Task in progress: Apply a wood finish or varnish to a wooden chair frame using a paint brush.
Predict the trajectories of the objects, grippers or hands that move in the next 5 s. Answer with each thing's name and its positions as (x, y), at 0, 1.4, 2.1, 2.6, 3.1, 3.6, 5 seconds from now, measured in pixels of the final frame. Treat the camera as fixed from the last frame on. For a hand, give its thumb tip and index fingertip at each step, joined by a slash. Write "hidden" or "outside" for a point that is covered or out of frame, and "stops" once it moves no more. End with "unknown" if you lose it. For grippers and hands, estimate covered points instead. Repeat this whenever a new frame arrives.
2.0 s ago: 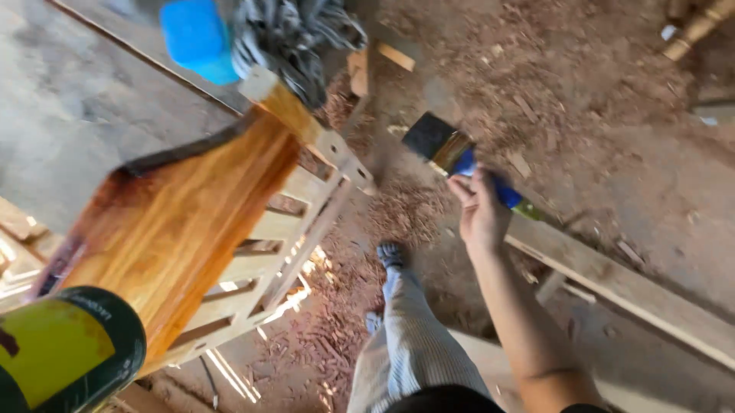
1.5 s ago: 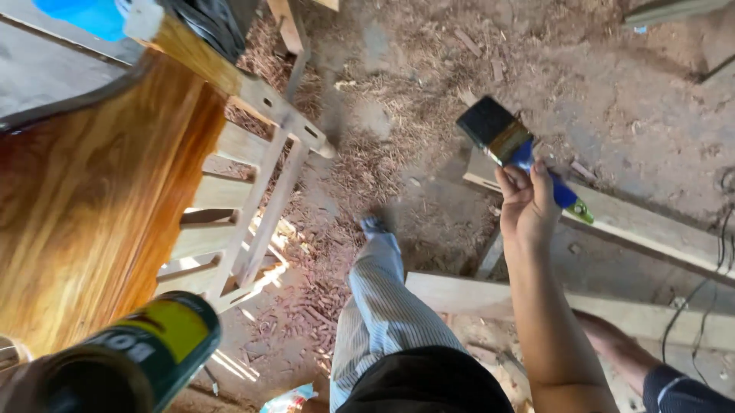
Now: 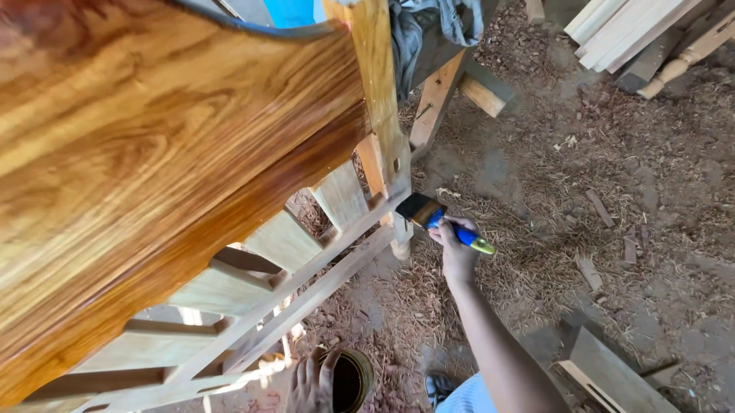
blue-handled paint brush: (440, 221) (421, 188) (420, 203) (356, 240) (318, 234) (321, 251) (356, 205)
left hand: (339, 381)/(330, 347) (352, 402)/(351, 341) (361, 401)/(349, 345) (354, 394)/(346, 343) (354, 392)/(347, 343) (353, 393)/(346, 343) (345, 363)/(348, 339)
right hand: (442, 218)/(444, 215) (430, 193)/(433, 191) (425, 203)/(430, 203) (360, 250)/(359, 253) (313, 245)/(318, 243) (328, 268)/(322, 267) (363, 210)/(364, 210)

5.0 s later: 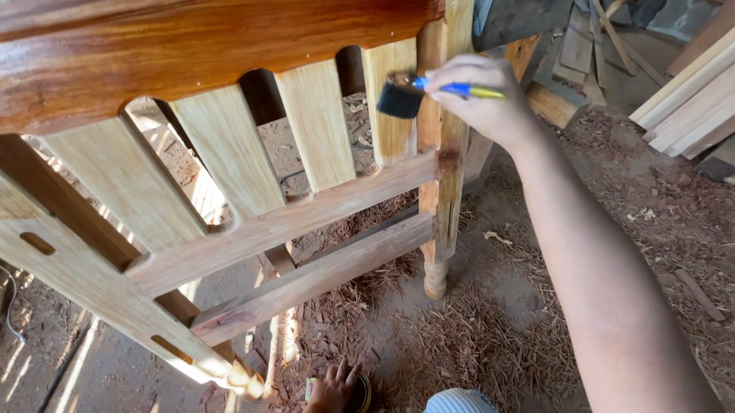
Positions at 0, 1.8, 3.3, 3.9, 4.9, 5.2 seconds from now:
blue-handled paint brush: (423, 87) (434, 78) (381, 131) (404, 146) (403, 128) (469, 94)
right hand: (429, 98)/(431, 95) (433, 88)/(436, 91) (374, 140)/(375, 138) (402, 166)/(405, 166) (405, 126)/(408, 134) (470, 97)/(478, 92)

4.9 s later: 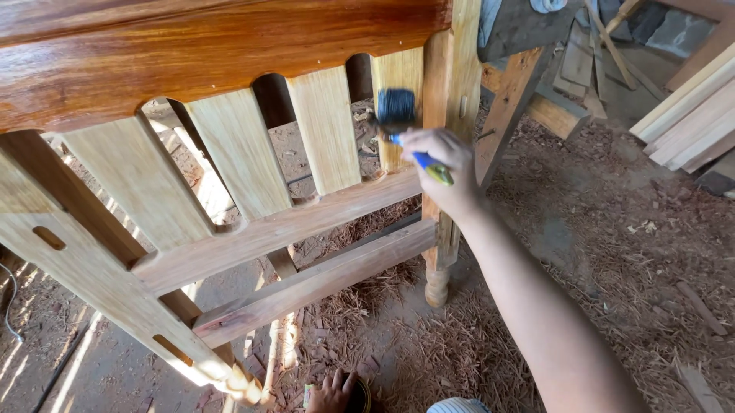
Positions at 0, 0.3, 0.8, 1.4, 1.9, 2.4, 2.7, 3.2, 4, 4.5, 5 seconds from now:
blue-handled paint brush: (404, 138) (469, 106) (498, 68) (451, 129) (478, 73) (485, 78) (489, 35) (483, 68) (349, 364) (343, 380) (347, 382)
left hand: (347, 392)/(354, 368) (349, 390)/(355, 365) (364, 396)/(346, 357) (365, 376)/(356, 346) (356, 373)/(347, 344) (354, 370)/(345, 342) (356, 372)/(345, 344) (356, 370)/(346, 342) (279, 345)/(277, 346) (280, 341)/(278, 344) (284, 342)/(282, 342)
right hand: (406, 136)/(410, 144) (470, 108)/(478, 104) (506, 84)/(512, 77) (456, 130)/(458, 124) (494, 89)/(497, 88) (509, 99)/(505, 90) (515, 43)/(512, 35) (506, 65)/(502, 63) (344, 355)/(346, 355) (340, 389)/(340, 386) (344, 389)/(341, 387)

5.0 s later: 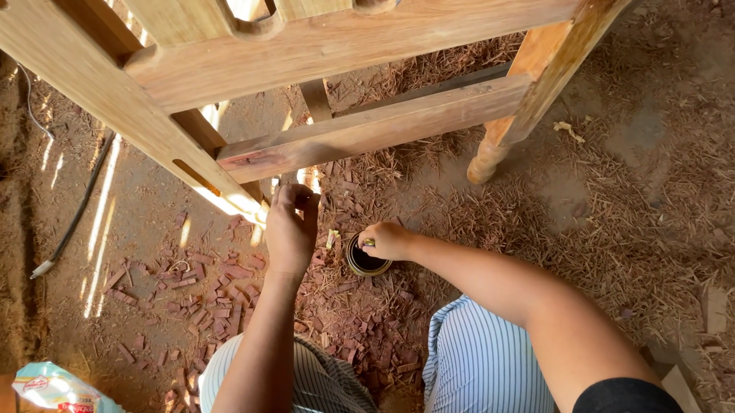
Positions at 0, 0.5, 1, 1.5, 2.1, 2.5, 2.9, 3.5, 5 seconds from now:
blue-handled paint brush: (369, 244) (369, 244) (359, 240) (353, 242) (344, 238) (403, 200) (577, 58) (606, 54) outside
left hand: (312, 197)/(310, 197) (315, 197)/(312, 197) (317, 196)/(313, 197) (316, 196)/(313, 196) (314, 194)/(311, 195) (298, 188)/(293, 187) (300, 186)/(299, 186) (306, 190)/(305, 183) (222, 169)/(177, 151)
right hand: (365, 250)/(362, 247) (365, 252)/(362, 248) (362, 246)/(363, 244) (365, 244)/(361, 242) (353, 246)/(359, 236) (416, 171)/(418, 174) (606, 88)/(601, 88) (640, 119)/(629, 116) outside

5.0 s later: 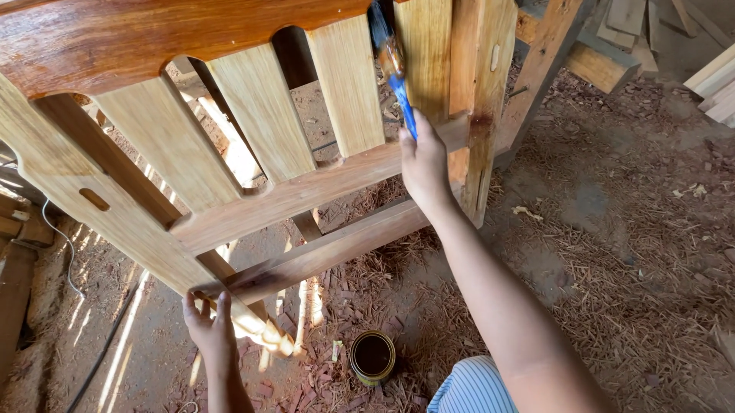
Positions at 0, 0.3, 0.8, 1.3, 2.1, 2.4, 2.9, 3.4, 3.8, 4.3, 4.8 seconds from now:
blue-handled paint brush: (394, 72) (400, 64) (407, 62) (411, 68) (401, 86) (397, 72) (412, 73) (474, 46) (479, 36) (479, 22) (489, 43)
right hand: (401, 131)/(401, 117) (403, 120)/(402, 108) (435, 108)/(435, 81) (437, 116)/(442, 89) (409, 135)/(407, 117) (394, 133)/(391, 114) (410, 135)/(410, 109) (481, 91)/(476, 93) (483, 81)/(483, 66) (496, 67)/(498, 42) (518, 79)/(509, 64)

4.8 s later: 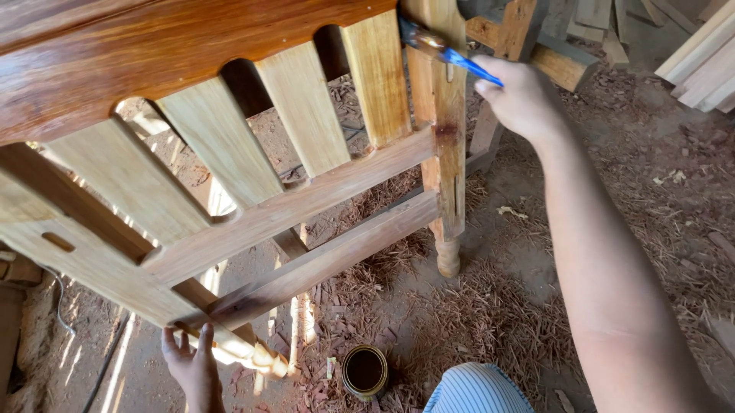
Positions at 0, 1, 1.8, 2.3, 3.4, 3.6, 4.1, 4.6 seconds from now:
blue-handled paint brush: (446, 54) (285, 117) (294, 114) (295, 101) (291, 130) (278, 113) (273, 111) (276, 124)
right hand: (478, 87)/(468, 73) (298, 164)/(288, 156) (310, 160)/(302, 145) (322, 153)/(316, 129) (311, 176)/(300, 171) (291, 157)/(281, 159) (285, 160)/(275, 147) (289, 177)/(279, 159)

